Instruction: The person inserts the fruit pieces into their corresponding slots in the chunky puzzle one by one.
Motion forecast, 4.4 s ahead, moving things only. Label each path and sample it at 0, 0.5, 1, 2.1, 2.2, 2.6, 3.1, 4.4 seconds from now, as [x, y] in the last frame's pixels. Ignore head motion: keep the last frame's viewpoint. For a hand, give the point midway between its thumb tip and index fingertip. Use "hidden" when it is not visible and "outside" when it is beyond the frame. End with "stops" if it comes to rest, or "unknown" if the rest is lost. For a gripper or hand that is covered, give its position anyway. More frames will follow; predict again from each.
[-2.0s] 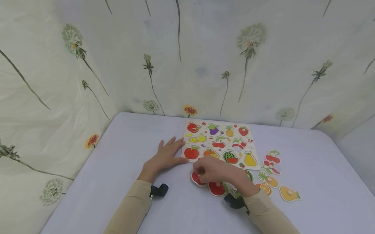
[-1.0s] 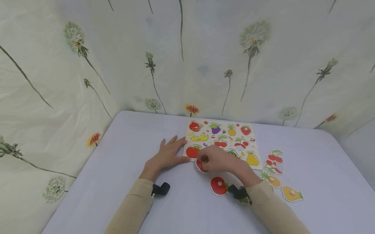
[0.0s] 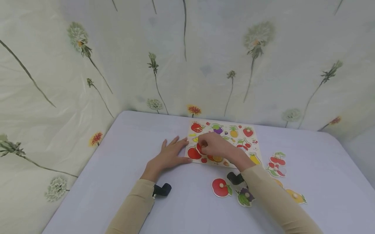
red pomegranate puzzle piece: [202, 148] [200, 139] [199, 132] [196, 127] stops
right hand: [206, 148] [206, 140] [204, 133] [202, 128] [202, 128] [201, 127] [201, 127] [204, 132]

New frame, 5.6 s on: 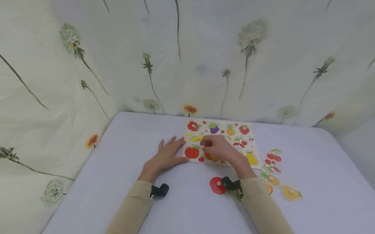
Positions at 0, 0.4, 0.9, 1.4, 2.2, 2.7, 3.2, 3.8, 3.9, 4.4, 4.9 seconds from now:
red apple puzzle piece: [218, 186] [218, 186] [218, 186] [218, 186] [218, 186] [217, 183] [214, 174] [207, 163] [206, 162] [203, 159] [199, 156]
right hand: [207, 146] [210, 156] [213, 165] [218, 174] [221, 183] [219, 180] [216, 172] [210, 163] [209, 161] [207, 159] [203, 155]

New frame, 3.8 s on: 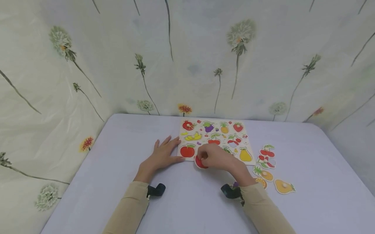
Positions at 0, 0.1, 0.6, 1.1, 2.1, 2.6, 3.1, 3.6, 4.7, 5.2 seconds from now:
red apple puzzle piece: [202, 161] [201, 160] [198, 157] [194, 154] [188, 151] stops
right hand: [205, 161] [205, 159] [202, 157] [199, 153] [192, 149] [190, 149] [190, 149] [191, 149] [204, 150] [212, 151]

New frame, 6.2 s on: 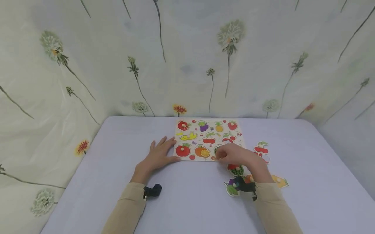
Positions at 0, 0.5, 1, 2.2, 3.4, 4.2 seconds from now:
watermelon puzzle piece: [236, 170] [236, 170] [236, 170] [234, 168] [228, 158] [223, 154]
right hand: [224, 159] [233, 164] [238, 165] [238, 165] [231, 157] [228, 152]

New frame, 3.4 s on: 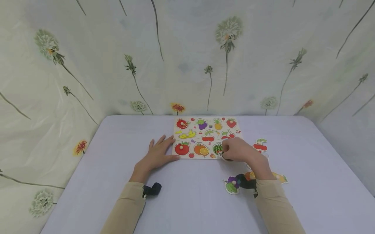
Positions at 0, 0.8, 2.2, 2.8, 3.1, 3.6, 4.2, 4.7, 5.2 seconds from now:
watermelon puzzle piece: [227, 156] [222, 151] stops
right hand: [230, 154] [227, 149] [222, 147] [223, 147] [223, 146] [228, 142] [234, 140] [239, 137] [247, 137]

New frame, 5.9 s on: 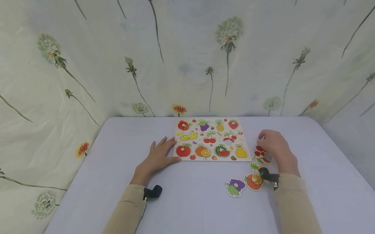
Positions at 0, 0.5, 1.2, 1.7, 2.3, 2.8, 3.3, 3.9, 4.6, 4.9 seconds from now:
red cherries puzzle piece: [260, 148] [260, 147] [256, 144] [247, 143] [237, 143] [227, 141] [222, 140] [214, 138] [209, 139] [208, 138]
right hand: [264, 141] [265, 145] [259, 142] [249, 141] [242, 141] [231, 140] [226, 137] [219, 137] [215, 137] [213, 136]

